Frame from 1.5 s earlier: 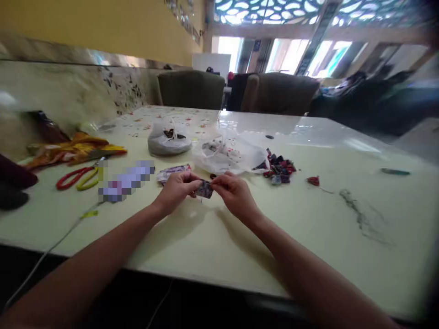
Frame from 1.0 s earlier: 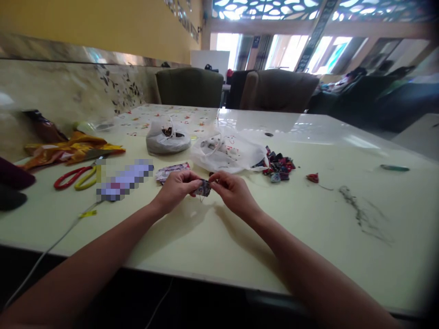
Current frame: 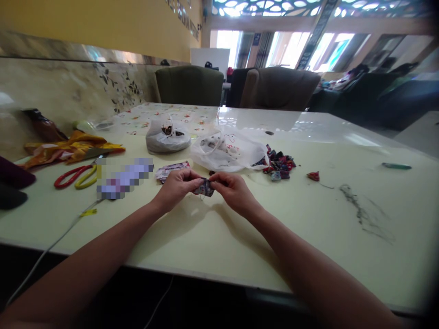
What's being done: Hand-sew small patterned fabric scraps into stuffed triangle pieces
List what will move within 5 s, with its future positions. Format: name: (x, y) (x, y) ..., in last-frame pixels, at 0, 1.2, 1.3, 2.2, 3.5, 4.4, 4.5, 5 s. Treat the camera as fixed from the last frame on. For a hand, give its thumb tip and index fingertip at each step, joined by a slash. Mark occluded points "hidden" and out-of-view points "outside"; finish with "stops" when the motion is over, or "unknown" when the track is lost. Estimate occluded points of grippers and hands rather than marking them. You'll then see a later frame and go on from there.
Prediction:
small dark patterned fabric piece: (205, 187) (205, 191) (205, 191) (203, 186) (184, 168) (205, 188) stops
sewing needle with thread: (209, 183) (209, 184) (208, 184) (209, 188) (260, 156) (213, 180) stops
left hand: (205, 181)/(203, 182) (206, 183)/(203, 185) (207, 184)/(204, 186) (204, 183)/(200, 184) (182, 163)/(178, 164) (205, 180)/(203, 181) stops
right hand: (211, 183)/(208, 185) (208, 184)/(209, 186) (208, 184)/(209, 185) (218, 174)/(220, 177) (262, 151)/(263, 153) (215, 179)/(216, 184) (214, 182)/(214, 187) (213, 184)/(210, 185)

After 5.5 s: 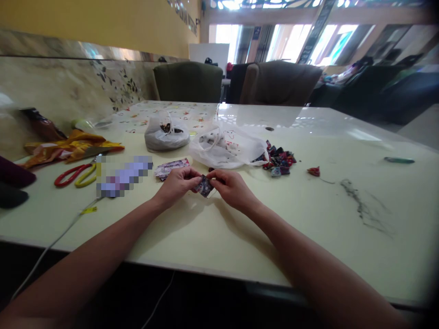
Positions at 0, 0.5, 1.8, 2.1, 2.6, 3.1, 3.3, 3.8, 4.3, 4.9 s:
small dark patterned fabric piece: (204, 186) (204, 186) (202, 186) (202, 187) (204, 193) (206, 191) (198, 184) (191, 175) (195, 174) (200, 179)
sewing needle with thread: (211, 181) (210, 180) (207, 177) (207, 177) (206, 182) (217, 181) (239, 169) (276, 156) (226, 165) (209, 181)
left hand: (204, 179)/(202, 179) (204, 180)/(203, 180) (202, 175)/(202, 177) (204, 177)/(203, 178) (211, 184)/(206, 188) (206, 183)/(203, 185) (200, 176)/(196, 178) (191, 170)/(187, 171) (194, 168)/(189, 172) (201, 173)/(197, 176)
right hand: (212, 182)/(205, 182) (212, 181)/(206, 182) (208, 179)/(205, 177) (207, 180)/(206, 179) (208, 181)/(208, 183) (225, 162)/(229, 165) (250, 147)/(254, 150) (288, 138)/(292, 144) (226, 163)/(230, 169) (211, 182)/(213, 185)

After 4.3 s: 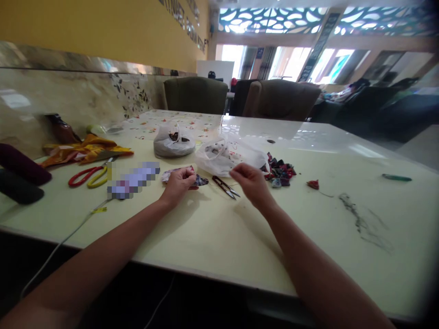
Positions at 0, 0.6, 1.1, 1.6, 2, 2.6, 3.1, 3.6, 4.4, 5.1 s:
small dark patterned fabric piece: (201, 181) (206, 186) (205, 186) (204, 189) (205, 188) (203, 188) (193, 181) (186, 173) (204, 188) (203, 191)
sewing needle with thread: (230, 174) (214, 188) (212, 188) (210, 192) (217, 186) (240, 175) (292, 176) (293, 171) (193, 221) (191, 221)
left hand: (200, 176)/(196, 179) (207, 180)/(203, 183) (208, 179)/(203, 183) (209, 181)/(204, 183) (209, 181)/(204, 183) (205, 179)/(201, 182) (195, 174)/(193, 176) (184, 167)/(182, 169) (207, 178)/(203, 180) (206, 179)/(202, 184)
right hand: (230, 172)/(234, 178) (216, 189)/(217, 192) (216, 189)/(216, 193) (212, 194)/(213, 197) (217, 187)/(220, 189) (244, 164)/(250, 168) (305, 160)/(311, 163) (304, 149)/(308, 154) (210, 188)/(216, 195) (209, 189)/(213, 197)

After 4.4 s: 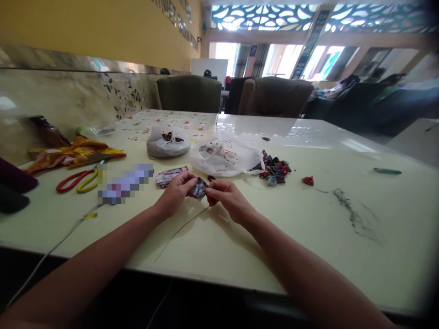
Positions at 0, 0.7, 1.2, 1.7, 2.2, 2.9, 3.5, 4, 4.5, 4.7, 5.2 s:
small dark patterned fabric piece: (198, 189) (197, 192) (202, 199) (205, 191) (205, 191) (208, 188) (206, 189) (204, 192) (206, 191) stops
sewing needle with thread: (187, 224) (185, 224) (180, 227) (181, 225) (188, 216) (185, 219) (186, 216) (191, 214) (183, 226) stops
left hand: (201, 179)/(197, 181) (200, 180)/(196, 185) (205, 186)/(204, 192) (207, 194)/(207, 188) (205, 192)/(206, 189) (207, 190)/(204, 188) (206, 189)/(201, 191) (204, 188)/(198, 189) (206, 189)/(201, 188) stops

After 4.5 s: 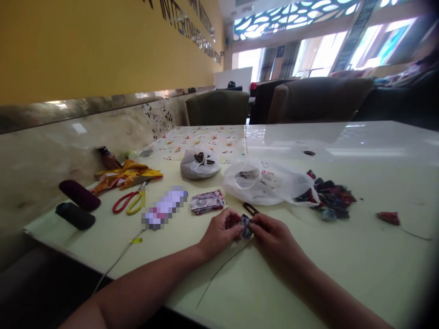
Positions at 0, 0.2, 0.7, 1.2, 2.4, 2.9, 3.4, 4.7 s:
small dark patterned fabric piece: (246, 227) (246, 224) (246, 223) (251, 221) (271, 223) (271, 222) (271, 229) (220, 210)
sewing needle with thread: (222, 267) (219, 269) (221, 269) (223, 259) (233, 245) (233, 247) (232, 256) (223, 260)
left hand: (247, 227)/(239, 223) (247, 225)/(239, 220) (248, 226)/(241, 220) (249, 222)/(240, 216) outside (183, 277)/(183, 261) unknown
right hand: (248, 224)/(250, 231) (250, 222)/(253, 228) (250, 222)/(251, 227) (256, 219)/(259, 225) (276, 223)/(274, 226) (277, 224)/(274, 225) (277, 230)/(276, 233) (223, 210)/(226, 213)

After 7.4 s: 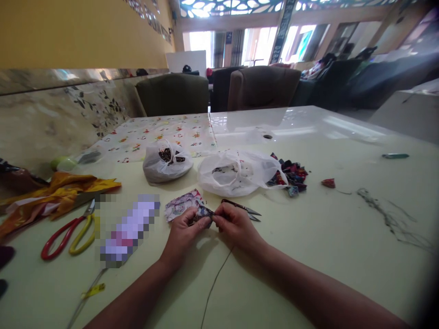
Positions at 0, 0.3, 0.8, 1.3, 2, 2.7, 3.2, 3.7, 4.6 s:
small dark patterned fabric piece: (204, 214) (203, 216) (203, 218) (207, 221) (206, 224) (208, 225) (208, 224) (208, 220) (207, 225)
left hand: (210, 217)/(208, 221) (210, 217)/(209, 221) (211, 222)/(210, 222) (212, 226)/(211, 227) (212, 230)/(211, 228) (213, 229)/(209, 228) (214, 224)/(207, 223) (209, 222)/(202, 227) (213, 223)/(202, 225)
right hand: (213, 217)/(217, 223) (214, 218)/(215, 224) (214, 216)/(211, 216) (211, 221)/(212, 220) (213, 215)/(213, 217) (211, 222)/(212, 222) stops

